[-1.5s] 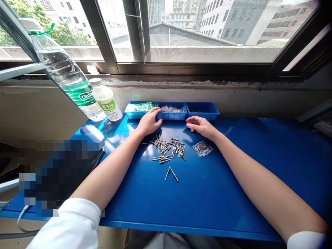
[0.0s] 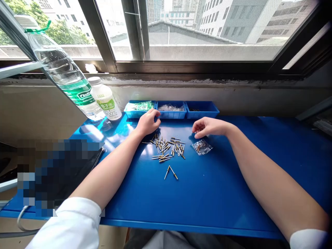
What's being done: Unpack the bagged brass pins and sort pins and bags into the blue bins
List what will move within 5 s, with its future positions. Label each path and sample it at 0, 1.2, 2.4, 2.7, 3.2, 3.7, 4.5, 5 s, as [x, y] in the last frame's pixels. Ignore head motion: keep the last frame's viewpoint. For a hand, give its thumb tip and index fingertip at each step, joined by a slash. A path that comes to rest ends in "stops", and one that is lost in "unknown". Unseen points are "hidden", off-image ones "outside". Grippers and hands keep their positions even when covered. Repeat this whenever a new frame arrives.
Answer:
small clear plastic bag: [199, 146] [192, 140] [162, 106] [163, 106] [163, 106] [164, 107] stops
left hand: [158, 119]/[160, 117] [160, 123]/[163, 119] [160, 114]/[161, 108] [160, 115]/[163, 108] [159, 117]/[161, 107] [160, 115]/[162, 110] [160, 118]/[163, 106] [161, 122]/[165, 108]
right hand: [195, 138]/[194, 134] [194, 138]/[197, 135] [183, 122]/[185, 122] [182, 122]/[184, 123] stops

